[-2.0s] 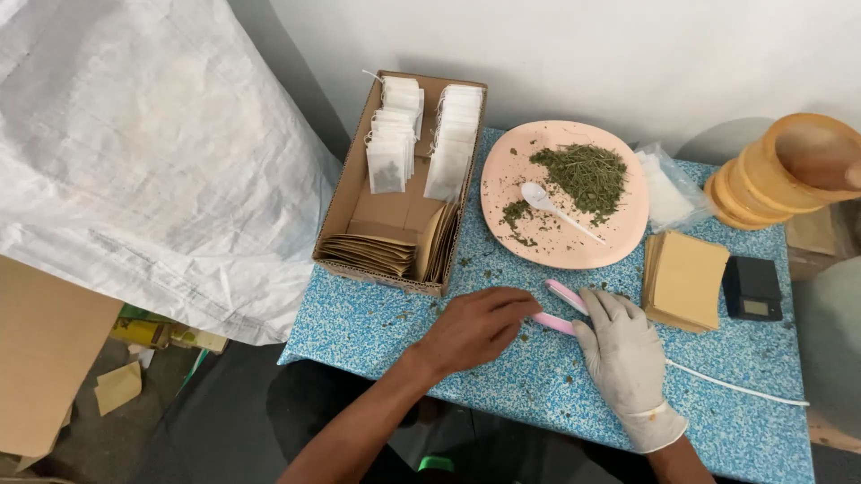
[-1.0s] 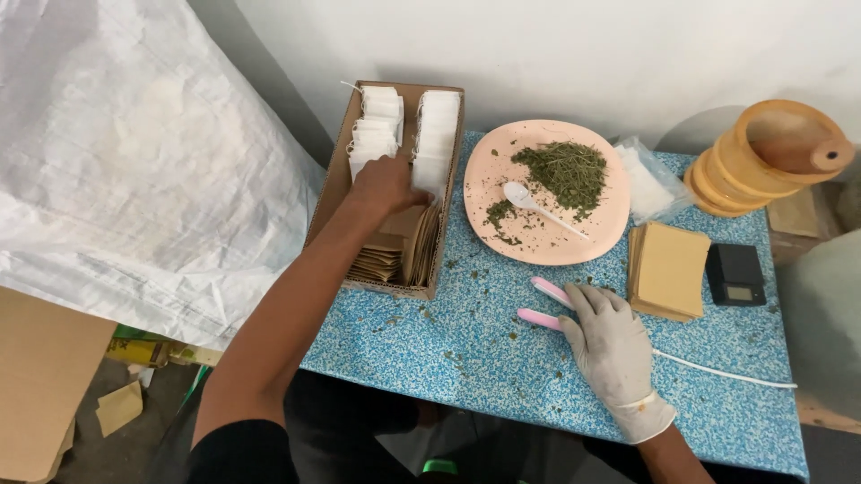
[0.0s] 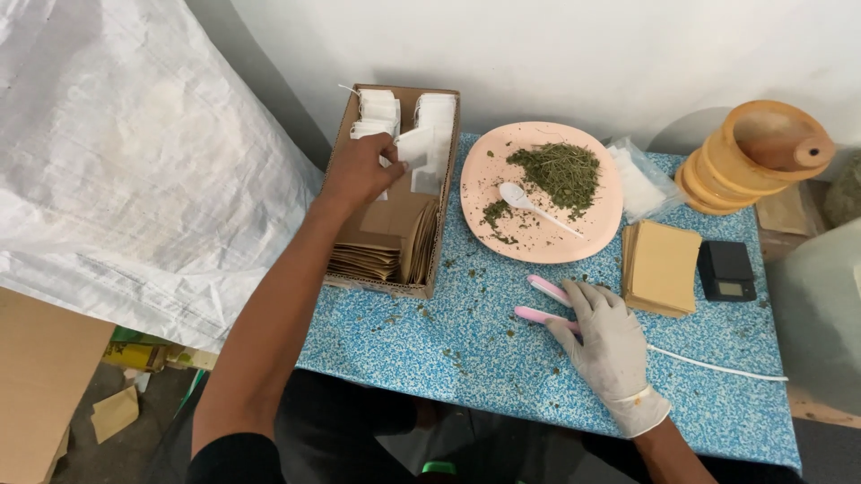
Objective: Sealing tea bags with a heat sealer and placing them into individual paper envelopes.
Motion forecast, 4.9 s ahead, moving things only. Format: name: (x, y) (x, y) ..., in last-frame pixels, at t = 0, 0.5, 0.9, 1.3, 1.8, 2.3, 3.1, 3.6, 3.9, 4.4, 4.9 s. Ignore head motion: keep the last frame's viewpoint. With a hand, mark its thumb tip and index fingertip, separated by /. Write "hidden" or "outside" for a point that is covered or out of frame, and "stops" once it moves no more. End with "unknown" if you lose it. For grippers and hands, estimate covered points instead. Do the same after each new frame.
pink heat sealer: (561, 309) (561, 309) (561, 309) (561, 309) (561, 309) (561, 309) (570, 308) (619, 303) (604, 307) (579, 314) (574, 313)
white tea bag: (416, 149) (426, 190) (523, 290) (555, 288) (566, 287) (534, 284) (513, 274) (526, 286) (545, 300) (564, 308) (570, 320)
left hand: (404, 165)/(392, 166) (420, 223)/(423, 209) (507, 319)/(523, 301) (521, 283)/(520, 293) (550, 320)/(543, 275) (517, 290)/(516, 241) (496, 282)/(492, 232) (507, 294)/(510, 245) (519, 308)/(530, 263) (535, 322)/(549, 278) (537, 325)/(556, 284)
right hand: (544, 321)/(563, 281) (554, 317)/(567, 279) (564, 272)/(546, 244) (567, 270)/(564, 268) (574, 267)/(577, 269) (559, 276)/(553, 266) (561, 332)/(571, 296) (629, 337)/(615, 292) (614, 336)/(604, 296) (589, 338)/(586, 321) (583, 334)/(571, 301)

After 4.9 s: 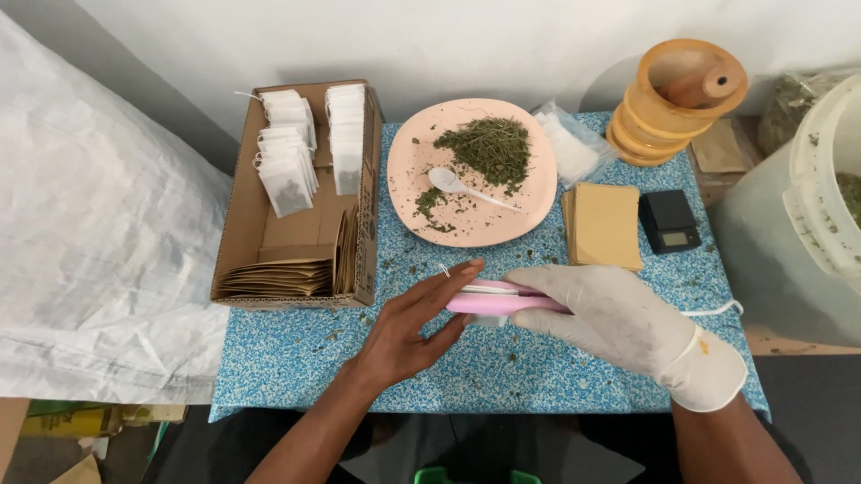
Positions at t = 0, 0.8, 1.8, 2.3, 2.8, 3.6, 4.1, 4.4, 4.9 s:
pink heat sealer: (509, 298) (505, 296) (499, 312) (497, 307) stops
left hand: (468, 319)/(472, 272) (469, 315)/(469, 268) (470, 336)/(472, 284) (468, 328)/(474, 292) (458, 321)/(466, 290) (461, 323)/(466, 287) stops
right hand: (517, 320)/(503, 286) (513, 314)/(509, 298) (520, 332)/(501, 293) (512, 326)/(497, 293) (511, 321)/(497, 304) (513, 322)/(492, 298) (509, 321)/(490, 298) (507, 327)/(492, 272) (512, 312)/(489, 280)

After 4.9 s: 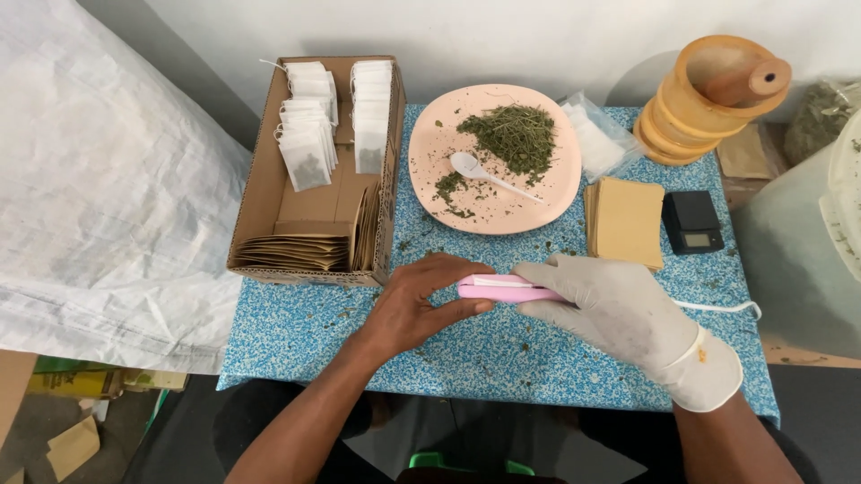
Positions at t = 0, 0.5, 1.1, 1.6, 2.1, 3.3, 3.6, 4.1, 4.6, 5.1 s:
pink heat sealer: (517, 289) (515, 291) (522, 294) (520, 279) (523, 263) (514, 264) stops
white tea bag: hidden hidden hidden (500, 290) (492, 274) (483, 279) stops
left hand: (486, 304)/(493, 267) (487, 302)/(499, 267) (486, 302)/(517, 291) (489, 302)/(462, 207) (486, 289)/(487, 270) (482, 288)/(484, 284) (477, 288)/(478, 288) (487, 290)/(488, 285) stops
right hand: (532, 299)/(510, 266) (525, 299)/(502, 267) (516, 304)/(506, 284) (526, 292)/(513, 265) (529, 276)/(518, 259) (507, 268)/(513, 284) (505, 268)/(508, 281) stops

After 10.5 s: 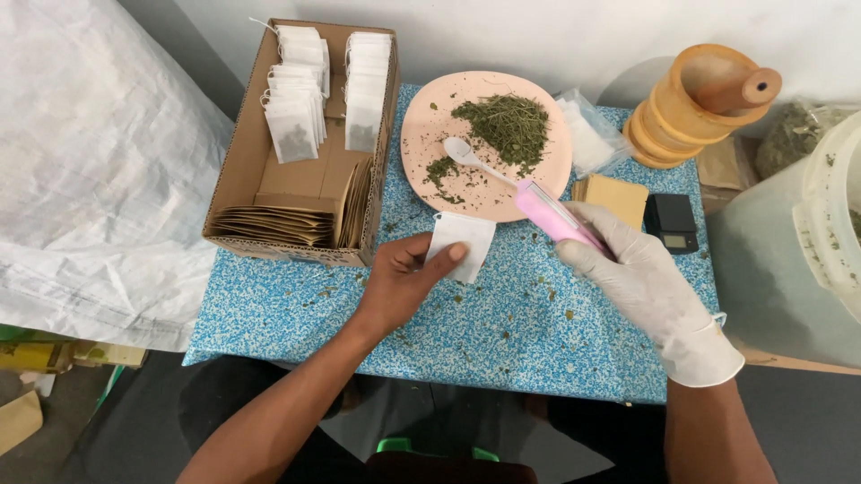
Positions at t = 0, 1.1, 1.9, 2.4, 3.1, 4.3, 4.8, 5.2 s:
pink heat sealer: (560, 223) (519, 269) (540, 274) stops
white tea bag: (460, 246) (454, 244) (455, 242) (452, 242) (456, 243) (462, 251) (485, 280) (487, 279)
brown paper envelope: (615, 208) (615, 208) (615, 208) (618, 216) (625, 207) (558, 244) (543, 274) (524, 294)
left hand: (457, 254)/(465, 260) (451, 248)/(458, 248) (453, 248)/(462, 251) (451, 245)/(457, 245) (453, 248)/(461, 254) (458, 261)/(468, 251) (476, 291)/(490, 278) (481, 290)/(496, 275)
right hand: (561, 247)/(558, 209) (502, 292)/(508, 247) (593, 264)/(607, 224) (599, 257)/(600, 243) (625, 236)/(625, 232) (574, 280)/(574, 245) (576, 251)/(555, 256) (547, 272)/(534, 285)

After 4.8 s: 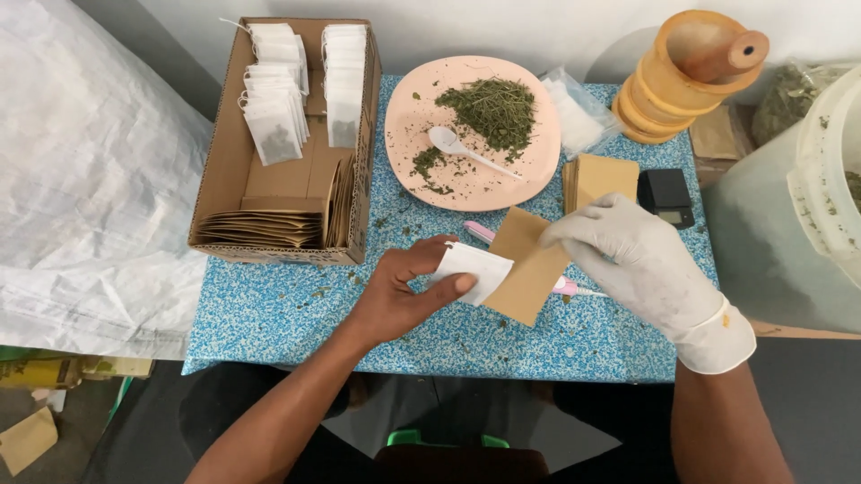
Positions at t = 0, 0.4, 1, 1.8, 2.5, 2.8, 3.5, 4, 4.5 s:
white tea bag: (474, 273) (475, 271) (485, 282) (485, 287) (479, 280) (481, 280) (558, 222) (498, 282) (490, 292)
brown paper envelope: (523, 265) (502, 289) (483, 293) (483, 288) (486, 287) (485, 285) (466, 285) (456, 285) (454, 291)
left hand: (465, 285)/(478, 270) (469, 283)/(483, 267) (473, 294)/(479, 299) (481, 306)/(498, 290) (477, 292)/(489, 287) (476, 294)/(488, 283) (466, 290)/(456, 297) (465, 286)/(447, 297) (474, 273)/(459, 281)
right hand: (566, 237)/(544, 243) (537, 260)/(524, 274) (523, 271)/(508, 275) (487, 288)/(461, 246) (499, 273)/(471, 294) (508, 277)/(475, 298) (550, 256)/(554, 230) (493, 271)/(484, 273) (470, 287)/(475, 301)

